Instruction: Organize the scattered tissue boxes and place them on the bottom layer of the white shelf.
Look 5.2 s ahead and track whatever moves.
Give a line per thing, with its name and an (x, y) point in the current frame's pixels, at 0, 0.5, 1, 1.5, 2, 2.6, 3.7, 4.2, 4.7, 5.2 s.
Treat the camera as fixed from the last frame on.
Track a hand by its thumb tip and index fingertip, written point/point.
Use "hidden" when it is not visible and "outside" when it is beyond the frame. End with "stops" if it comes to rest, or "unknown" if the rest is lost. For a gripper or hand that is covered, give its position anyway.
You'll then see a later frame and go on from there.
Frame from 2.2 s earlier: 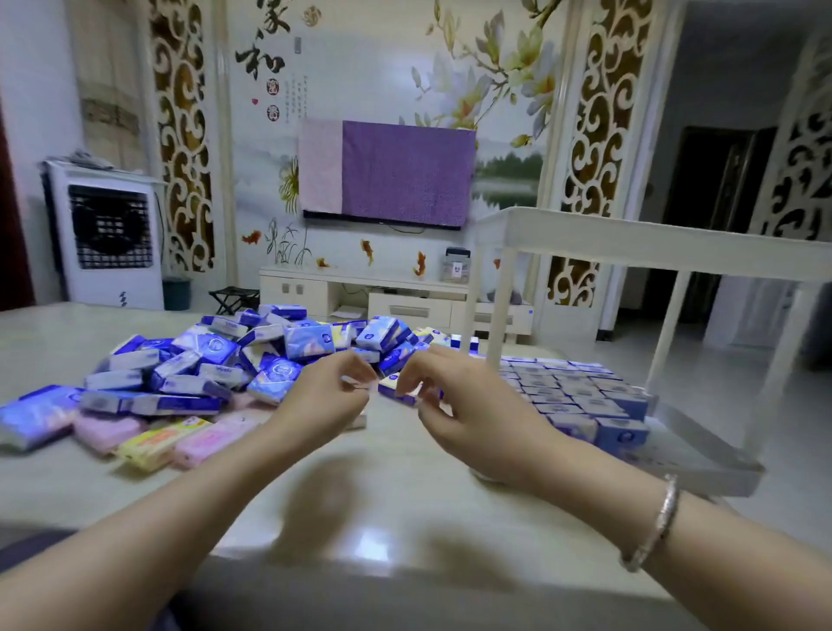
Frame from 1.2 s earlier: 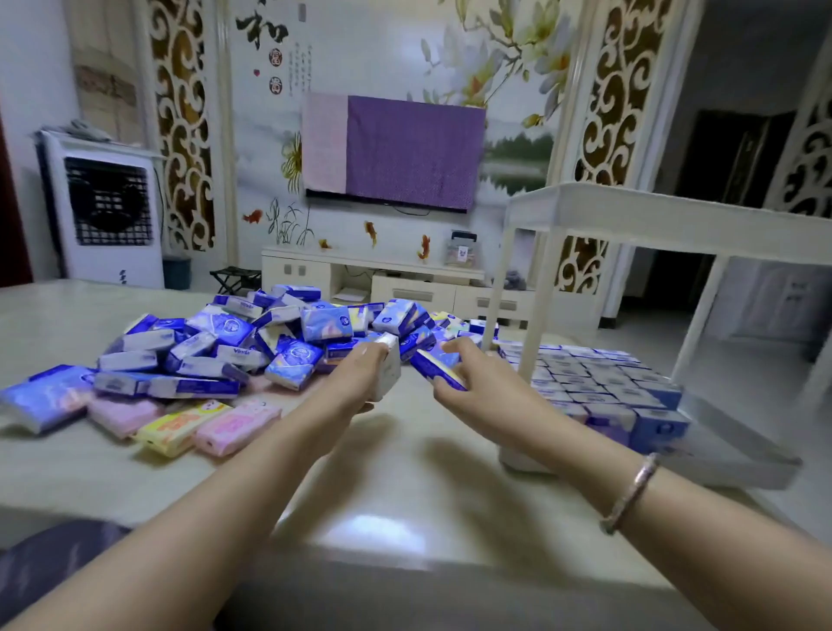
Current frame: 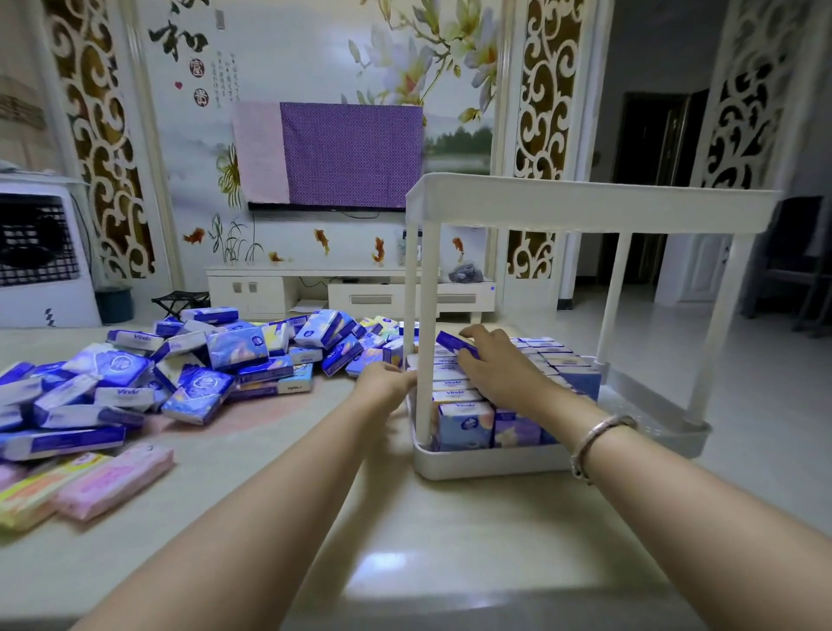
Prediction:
dark blue and yellow tissue pack: (458, 346) (582, 330) (591, 378) (590, 392) stops
pair of blue and purple tissue packs: hidden hidden hidden hidden hidden (268, 376) (242, 375) (296, 429) (305, 377) (353, 402)
light blue tissue pack: hidden hidden hidden hidden hidden (293, 378) (289, 379) (334, 437) hidden hidden
left hand: (426, 370)/(414, 374) (396, 319)/(443, 355) (462, 400)/(453, 376) (461, 391)/(454, 373) (362, 393)/(360, 377) (246, 393)/(254, 378) (256, 386)/(240, 358) (295, 456)/(329, 384) (325, 389)/(307, 369) (369, 379)/(378, 378)
right hand: (459, 343)/(458, 325) (594, 309)/(588, 315) (593, 382)/(588, 368) (582, 399)/(600, 351) (439, 398)/(415, 416) (287, 392)/(298, 359) (270, 401)/(274, 372) (314, 458)/(316, 412) (381, 385)/(373, 385) (400, 384)/(383, 384)

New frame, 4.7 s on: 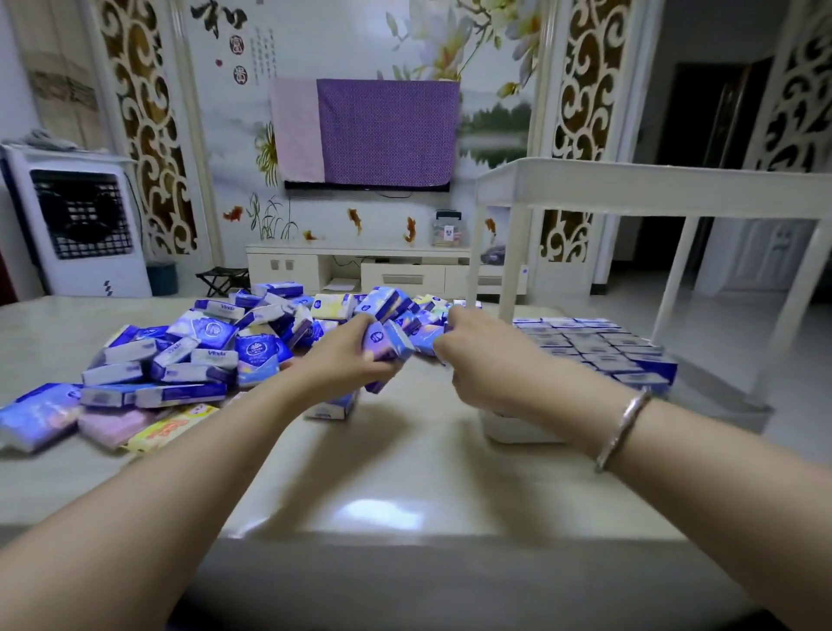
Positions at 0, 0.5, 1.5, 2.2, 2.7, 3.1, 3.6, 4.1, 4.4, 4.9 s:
pair of blue and purple tissue packs: (386, 346) (431, 369) (439, 349) (451, 362) (464, 352) (456, 360) (565, 363) (710, 340) (700, 373) (670, 392)
left hand: (406, 358)/(386, 339) (448, 350)/(454, 349) (458, 319)/(459, 334) (477, 335)/(474, 343) (485, 324)/(482, 336) (489, 328)/(471, 348) (602, 382)/(558, 363) (731, 387)/(683, 302) (661, 404)/(636, 341) (653, 404)/(620, 337)
right hand: (463, 355)/(454, 355) (478, 355)/(457, 355) (472, 364)/(466, 349) (489, 372)/(490, 337) (502, 373)/(490, 372) (508, 375)/(493, 371) (578, 321)/(560, 357) (713, 339)/(712, 311) (698, 371)/(693, 343) (683, 339)/(657, 361)

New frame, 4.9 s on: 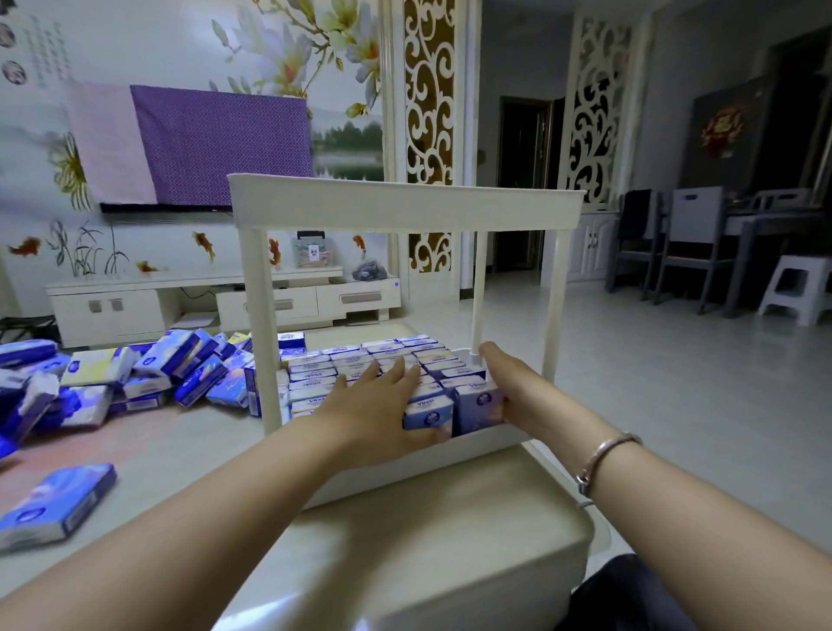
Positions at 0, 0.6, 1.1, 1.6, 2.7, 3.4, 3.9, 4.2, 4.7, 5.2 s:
blue and peach tissue pack: (56, 503) (56, 503) (56, 503) (73, 498) (11, 458) (50, 436) (226, 293) (393, 304) (480, 327) (449, 350)
blue tissue pack: hidden hidden (218, 393) (218, 393) (82, 485) (127, 429) (293, 295) (434, 308) (490, 313) (454, 335)
left hand: (448, 428)/(422, 358) (447, 428)/(420, 357) (212, 515)/(242, 450) (94, 509)/(76, 449) (45, 457)/outside (71, 400)/(75, 367) (227, 264)/(239, 189) (418, 291)/(398, 258) (391, 322)/(391, 297) (270, 356)/(275, 345)
right hand: (480, 350)/(464, 375) (472, 344)/(460, 370) (245, 419)/(251, 436) (141, 440)/(146, 415) (91, 492)/(55, 479) (110, 395)/(121, 378) (240, 228)/(277, 235) (399, 295)/(406, 278) (475, 317)/(489, 296) (445, 345)/(448, 319)

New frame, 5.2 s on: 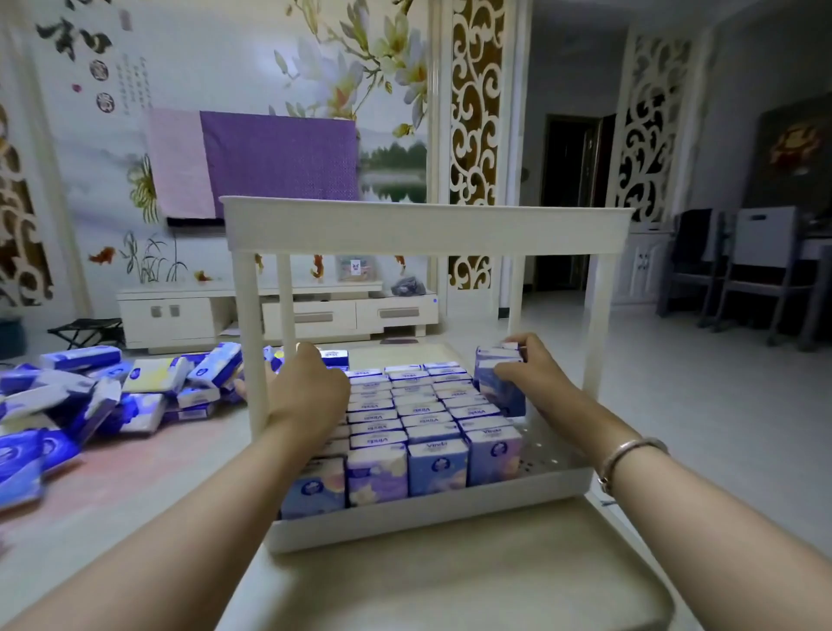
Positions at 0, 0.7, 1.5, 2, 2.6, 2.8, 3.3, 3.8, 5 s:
blue and peach tissue pack: (499, 380) (435, 384) (427, 383) hidden hidden hidden hidden hidden hidden
blue tissue pack: (504, 364) (435, 371) (420, 371) hidden hidden hidden hidden hidden hidden
bunch of purple and white tissue packs: hidden hidden hidden hidden outside outside outside outside (432, 343)
left hand: (316, 377)/(321, 365) (360, 392)/(358, 371) (362, 392)/(370, 371) (7, 544)/(66, 530) outside outside outside outside (387, 319)/(400, 331)
right hand: (495, 374)/(499, 346) (420, 390)/(431, 367) (426, 393)/(428, 336) (134, 468)/(82, 474) outside outside outside outside (402, 359)/(432, 322)

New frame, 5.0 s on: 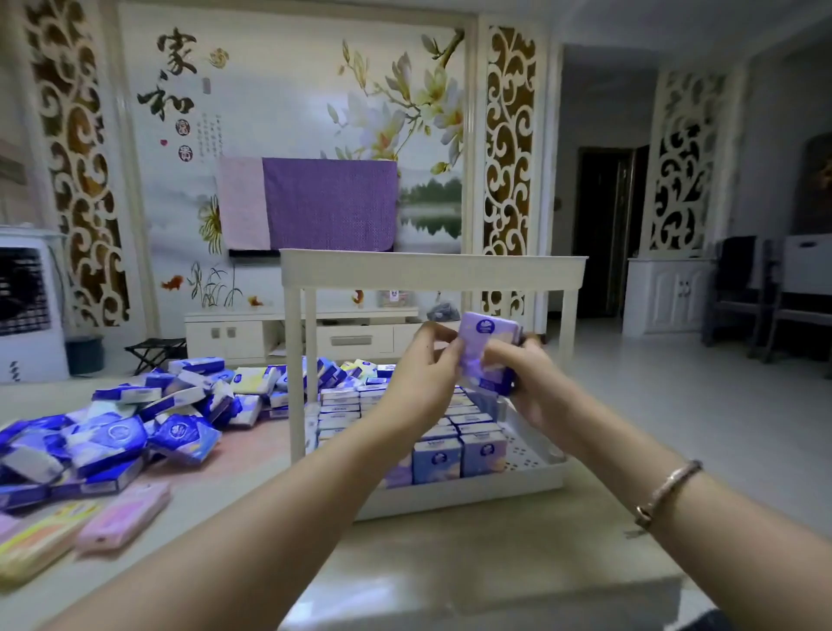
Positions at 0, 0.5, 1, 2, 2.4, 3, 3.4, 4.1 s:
bunch of purple and white tissue packs: (489, 351) (511, 401) (492, 410) hidden hidden hidden hidden hidden
bunch of dark blue tissue packs: hidden hidden hidden hidden (91, 439) (32, 412) (67, 386) (215, 391)
blue and yellow tissue pack: hidden hidden hidden hidden (172, 428) (178, 395) (168, 387) (292, 348)
left hand: (457, 332)/(465, 342) (465, 425)/(467, 412) (460, 426)/(465, 407) (129, 463)/(164, 445) (110, 458)/(93, 425) (79, 414)/(52, 381) (87, 367)/(86, 368) (266, 357)/(267, 339)
right hand: (468, 361)/(484, 337) (512, 409)/(508, 375) (495, 425)/(505, 408) (217, 451)/(179, 444) (151, 454)/(169, 414) (180, 405)/(169, 392) (139, 394)/(130, 391) (275, 338)/(285, 341)

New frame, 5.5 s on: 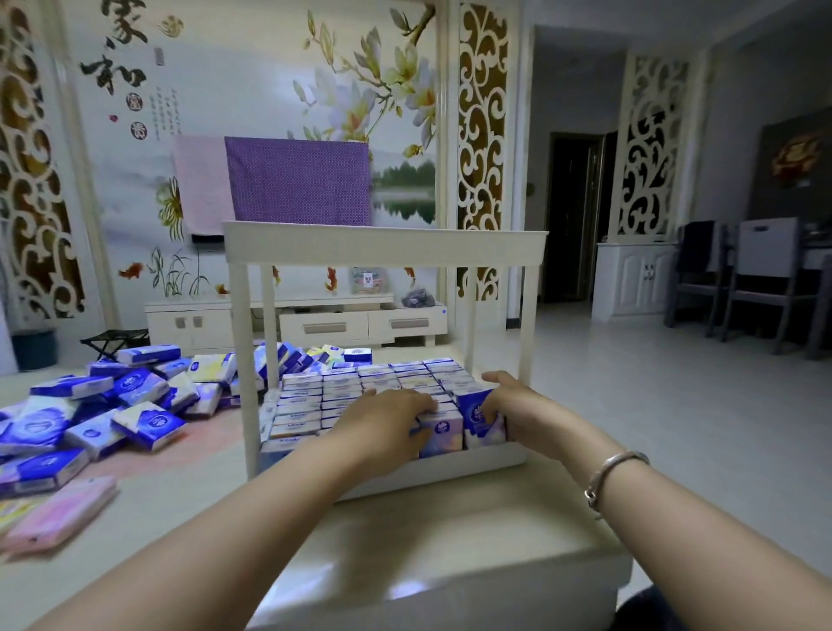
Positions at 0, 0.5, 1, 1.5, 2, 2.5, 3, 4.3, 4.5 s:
bunch of dark blue tissue packs: (478, 414) (475, 422) (475, 427) (445, 437) hidden hidden hidden hidden hidden
bunch of blue and white tissue packs: hidden hidden hidden hidden hidden (66, 429) (10, 401) (106, 353) (243, 349)
left hand: (430, 419)/(440, 396) (430, 429)/(435, 405) (412, 410)/(420, 375) (76, 452)/(108, 450) outside/(37, 444) (73, 449)/(56, 424) (21, 374)/(20, 376) (90, 302)/(163, 319) (225, 306)/(301, 325)
right hand: (491, 419)/(478, 382) (481, 430)/(466, 376) (478, 403)/(462, 359) (173, 444)/(126, 439) (124, 433)/(146, 403) (124, 425)/(144, 401) (46, 392)/(16, 392) (91, 367)/(122, 325) (197, 411)/(241, 329)

